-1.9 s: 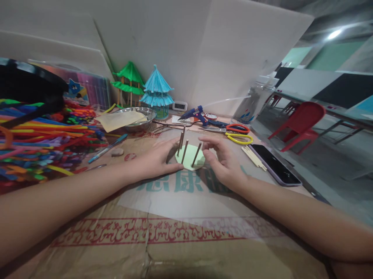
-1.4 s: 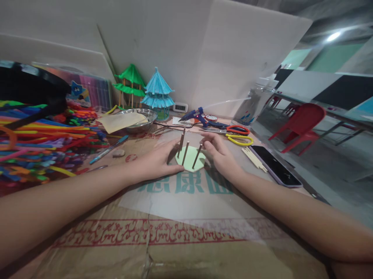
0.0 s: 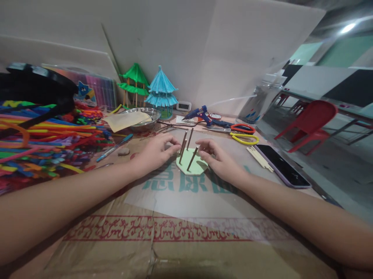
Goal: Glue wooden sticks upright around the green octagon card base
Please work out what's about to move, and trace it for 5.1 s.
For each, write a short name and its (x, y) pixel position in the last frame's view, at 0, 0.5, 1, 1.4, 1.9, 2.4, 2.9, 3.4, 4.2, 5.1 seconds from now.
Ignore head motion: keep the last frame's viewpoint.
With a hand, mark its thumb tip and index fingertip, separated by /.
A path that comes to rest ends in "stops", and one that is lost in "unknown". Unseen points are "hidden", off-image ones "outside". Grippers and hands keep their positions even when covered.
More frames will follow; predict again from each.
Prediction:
brown wooden stick: hidden (170, 131) (168, 137) (164, 113) (193, 145) (193, 144) (194, 146) (195, 155) (196, 161) (158, 102)
left hand: (180, 146)/(178, 149) (168, 141)/(171, 138) (165, 139)/(167, 141) (164, 128)/(162, 131) (198, 138)/(193, 155) (201, 145)/(197, 162) (200, 150)/(194, 161) (198, 163)/(190, 173) (196, 165)/(191, 173) (160, 84)/(155, 103)
right hand: (199, 152)/(195, 145) (198, 158)/(195, 156) (198, 158)/(194, 156) (198, 158)/(195, 157) (204, 165)/(208, 158) (200, 168)/(202, 169) (199, 171)/(200, 173) (198, 179)/(199, 172) (204, 167)/(204, 171) (202, 118)/(203, 119)

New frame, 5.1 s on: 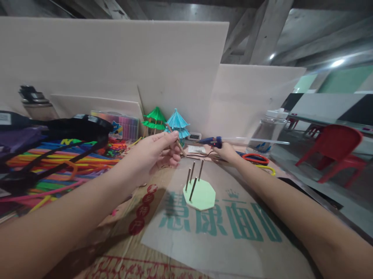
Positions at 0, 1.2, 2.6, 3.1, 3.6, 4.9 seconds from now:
brown wooden stick: (178, 143) (178, 140) (178, 141) (178, 141) (179, 140) (197, 170)
blue hot glue gun: (212, 142) (238, 155) hidden hidden hidden (206, 143)
left hand: (181, 132)/(176, 145) (172, 132)/(175, 141) (175, 132)/(176, 143) (181, 132)/(176, 144) (184, 130)/(177, 146) (204, 171)/(194, 177)
right hand: (212, 148)/(213, 149) (223, 163)/(224, 167) unknown

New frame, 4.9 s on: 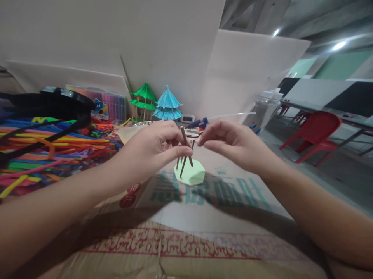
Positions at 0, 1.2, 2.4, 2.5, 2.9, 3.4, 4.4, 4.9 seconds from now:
brown wooden stick: (187, 146) (208, 166) (213, 155) (213, 157) (210, 165) (207, 168) stops
left hand: (194, 147)/(184, 153) (183, 185)/(183, 167) (196, 182)/(189, 147) unknown
right hand: (202, 142)/(203, 139) (204, 159)/(203, 165) (211, 156)/(210, 157) (211, 156)/(210, 160) (205, 165)/(207, 169) (202, 168)/(205, 174) stops

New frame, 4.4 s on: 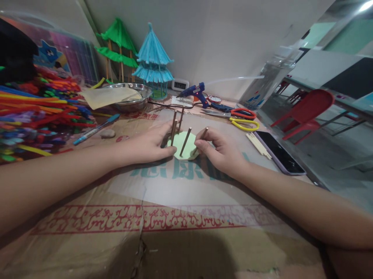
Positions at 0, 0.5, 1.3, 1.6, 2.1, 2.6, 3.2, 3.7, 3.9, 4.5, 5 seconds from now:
left hand: (177, 149)/(187, 125) (177, 149)/(184, 126) (177, 150)/(185, 126) (177, 150)/(188, 125) (179, 146)/(189, 126) (180, 145)/(188, 126) (178, 139)/(199, 119) (175, 137)/(187, 125) (176, 137)/(187, 125) (177, 139)/(190, 124) (180, 155)/(182, 109)
right hand: (195, 141)/(198, 148) (194, 142)/(197, 148) (192, 143)/(196, 149) (192, 144)/(197, 150) (207, 135)/(204, 112) (203, 139)/(193, 127) (202, 142)/(194, 124) (202, 138)/(198, 129) (198, 142)/(195, 129) (199, 144)/(194, 131) (202, 139)/(202, 114)

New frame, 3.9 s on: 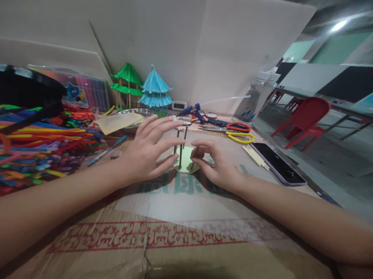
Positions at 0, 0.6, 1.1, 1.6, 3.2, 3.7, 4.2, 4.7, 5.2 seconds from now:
left hand: (175, 155)/(184, 144) (176, 156)/(186, 144) (180, 171)/(180, 129) (183, 166)/(193, 142) (181, 171)/(184, 138) (181, 171)/(181, 138) unknown
right hand: (195, 158)/(191, 147) (196, 160)/(190, 149) (198, 156)/(196, 135) (197, 158)/(190, 144) (212, 133)/(209, 131) (202, 139)/(201, 139) (201, 154)/(190, 144) (202, 152)/(196, 145) (201, 154)/(195, 145)

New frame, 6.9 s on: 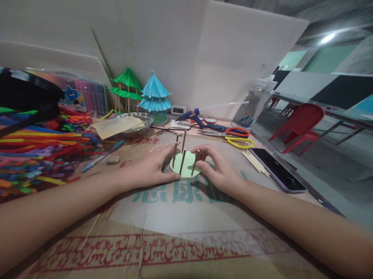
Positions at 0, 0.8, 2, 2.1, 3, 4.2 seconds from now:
right hand: (195, 162)/(194, 154) (208, 145)/(201, 145) (202, 159)/(194, 152) (202, 158)/(195, 153) (198, 161)/(194, 149) (192, 164)/(196, 170)

